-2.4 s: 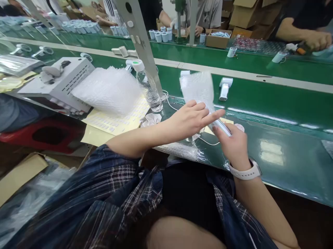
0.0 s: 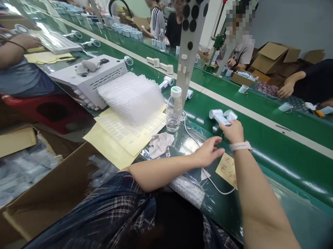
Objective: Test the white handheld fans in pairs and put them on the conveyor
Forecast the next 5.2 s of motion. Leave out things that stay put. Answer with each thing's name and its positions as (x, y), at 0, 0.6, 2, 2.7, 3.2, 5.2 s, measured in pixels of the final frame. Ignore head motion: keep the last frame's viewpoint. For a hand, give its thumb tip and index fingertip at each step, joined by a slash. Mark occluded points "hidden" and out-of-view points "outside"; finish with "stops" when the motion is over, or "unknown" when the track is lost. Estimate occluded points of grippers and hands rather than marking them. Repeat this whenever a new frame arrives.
white handheld fan: (230, 116) (245, 161) (230, 146) (229, 145) (229, 144) (248, 168)
white handheld fan: (219, 117) hidden hidden (217, 181) (224, 170) (232, 172)
white charging cable: (217, 189) (217, 188) (197, 185) (198, 183) (205, 191) (194, 136)
left hand: (224, 147)/(223, 141) (222, 147)/(228, 153) (209, 125)/(222, 147) (199, 122)/(217, 149) (197, 122)/(215, 144) (224, 179)/(225, 177)
right hand: (219, 125)/(222, 126) (233, 181)/(238, 187) (214, 176)/(210, 182) (219, 175)/(215, 185) (225, 185)/(219, 194) (235, 172)/(239, 175)

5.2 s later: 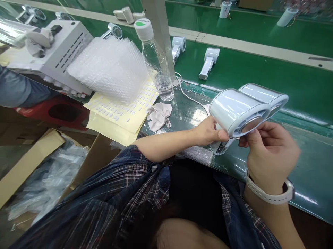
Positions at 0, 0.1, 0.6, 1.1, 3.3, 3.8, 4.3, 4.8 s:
white handheld fan: (260, 102) (262, 103) (253, 118) (249, 114) (278, 166) (189, 107) (231, 95) (228, 102)
white handheld fan: (234, 118) (235, 118) (228, 110) (225, 106) (240, 159) (179, 106) (210, 97) (206, 101)
small black round sticker: hidden hidden (255, 127) (257, 130) hidden hidden hidden (234, 120)
left hand: (226, 133)/(231, 134) (227, 137)/(231, 137) (211, 89)/(230, 128) (218, 89)/(227, 122) (205, 176)/(230, 162) (177, 96)/(186, 111) (200, 81)/(214, 105) (188, 89)/(212, 117)
right hand: (244, 125)/(249, 128) (246, 125)/(248, 131) (256, 125)/(258, 135) (264, 127)/(274, 127) (205, 121)/(207, 123) (217, 140)/(218, 140) (214, 135)/(213, 140) (236, 123)/(230, 122)

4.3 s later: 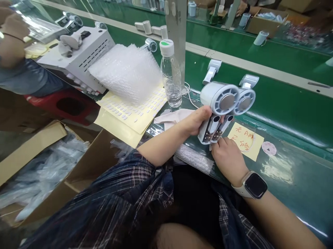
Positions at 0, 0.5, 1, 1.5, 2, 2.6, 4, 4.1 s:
white handheld fan: (237, 109) (233, 114) (234, 118) (234, 117) (237, 114) (238, 126) (194, 83) (187, 81)
white handheld fan: (217, 109) (214, 112) (216, 116) (216, 117) (220, 121) (218, 120) (201, 108) (196, 106)
small black round sticker: hidden (237, 132) (238, 131) (237, 131) (236, 134) (233, 136) (229, 107) (229, 105)
left hand: (210, 95)/(219, 116) (199, 100)/(217, 127) (198, 109)/(215, 131) (199, 114)/(215, 132) (214, 132)/(218, 136) (206, 112)/(217, 135) (194, 117)/(211, 118) (186, 109)/(208, 114)
right hand: (216, 144)/(214, 149) (240, 135)/(234, 133) (240, 133)/(235, 134) (239, 134)/(235, 136) (240, 139)/(237, 144) (235, 138)/(233, 146) (222, 108)/(227, 114) (227, 94)/(232, 102)

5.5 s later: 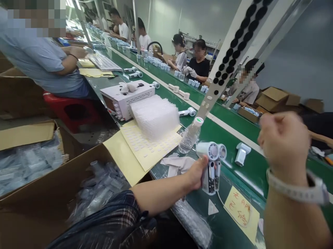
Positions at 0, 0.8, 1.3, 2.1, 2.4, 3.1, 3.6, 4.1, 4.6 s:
white handheld fan: (221, 160) (277, 151) (252, 132) stops
white handheld fan: (209, 160) (218, 178) (212, 168) (214, 164) (212, 161) (211, 158) (211, 161) (216, 171) (213, 163)
white handheld fan: (272, 177) (272, 177) (268, 172) (262, 164) (234, 172) (191, 167) stops
white handheld fan: (242, 153) (242, 153) (242, 153) (257, 162) (235, 186) (235, 174) (235, 175) (211, 164) (227, 165)
white charging cable: (225, 207) (225, 207) (225, 207) (225, 207) (222, 203) (216, 194) (228, 210) stops
small black round sticker: hidden hidden hidden hidden hidden hidden (243, 159) (232, 65) hidden
left hand: (203, 156)/(212, 169) (214, 174)/(219, 189) (208, 159)/(216, 178) (218, 158)/(218, 168) (212, 152)/(221, 163) (211, 152)/(217, 164) (210, 152)/(216, 164) (213, 159)/(223, 174) (208, 158)/(218, 172)

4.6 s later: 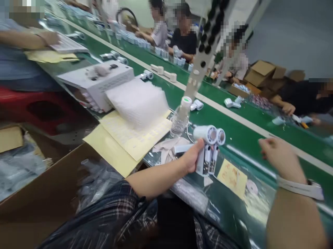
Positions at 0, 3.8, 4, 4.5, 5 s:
white handheld fan: (205, 144) (217, 161) (220, 166) (219, 165) (241, 172)
white handheld fan: (218, 145) (240, 172) (241, 174) (243, 177) (289, 199)
white wiping cloth: (168, 149) (233, 178) (236, 182) (242, 175) (240, 178)
left hand: (200, 140)/(210, 151) (208, 154)/(217, 173) (217, 163)/(218, 181) (213, 160)/(215, 181) (244, 181)/(233, 176)
right hand: (258, 141)/(257, 146) (234, 168)/(239, 166) (239, 169)/(241, 155) (249, 163)/(242, 155) (246, 208)/(248, 191)

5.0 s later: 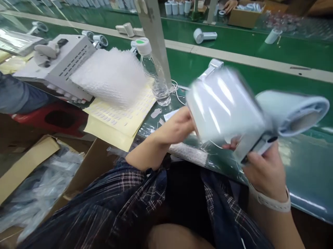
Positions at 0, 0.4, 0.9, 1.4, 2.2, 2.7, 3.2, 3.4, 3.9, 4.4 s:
white handheld fan: (221, 111) (234, 110) (232, 110) (229, 110) (229, 111) (225, 112) (246, 120) (235, 122) (233, 120) (241, 125)
white handheld fan: (284, 121) (276, 134) (267, 130) (264, 132) (261, 134) (258, 135) (277, 137) (265, 138) (266, 137) (277, 138)
left hand: (217, 118)/(218, 120) (236, 137)/(231, 119) (234, 134)/(227, 118) (232, 130)/(225, 118) (233, 126)/(226, 117) (227, 112)/(220, 113) (231, 130)/(231, 121) (237, 141)/(238, 129) (233, 124)/(236, 125) (236, 137)/(229, 125)
right hand: (238, 150)/(244, 134) (254, 152)/(261, 140) (247, 145)/(244, 138) (247, 146)/(245, 138) (253, 144)/(244, 137) (266, 139)/(243, 136) (272, 142)/(257, 132) (269, 140)/(248, 131) (274, 139)/(252, 135) (278, 141)/(268, 133)

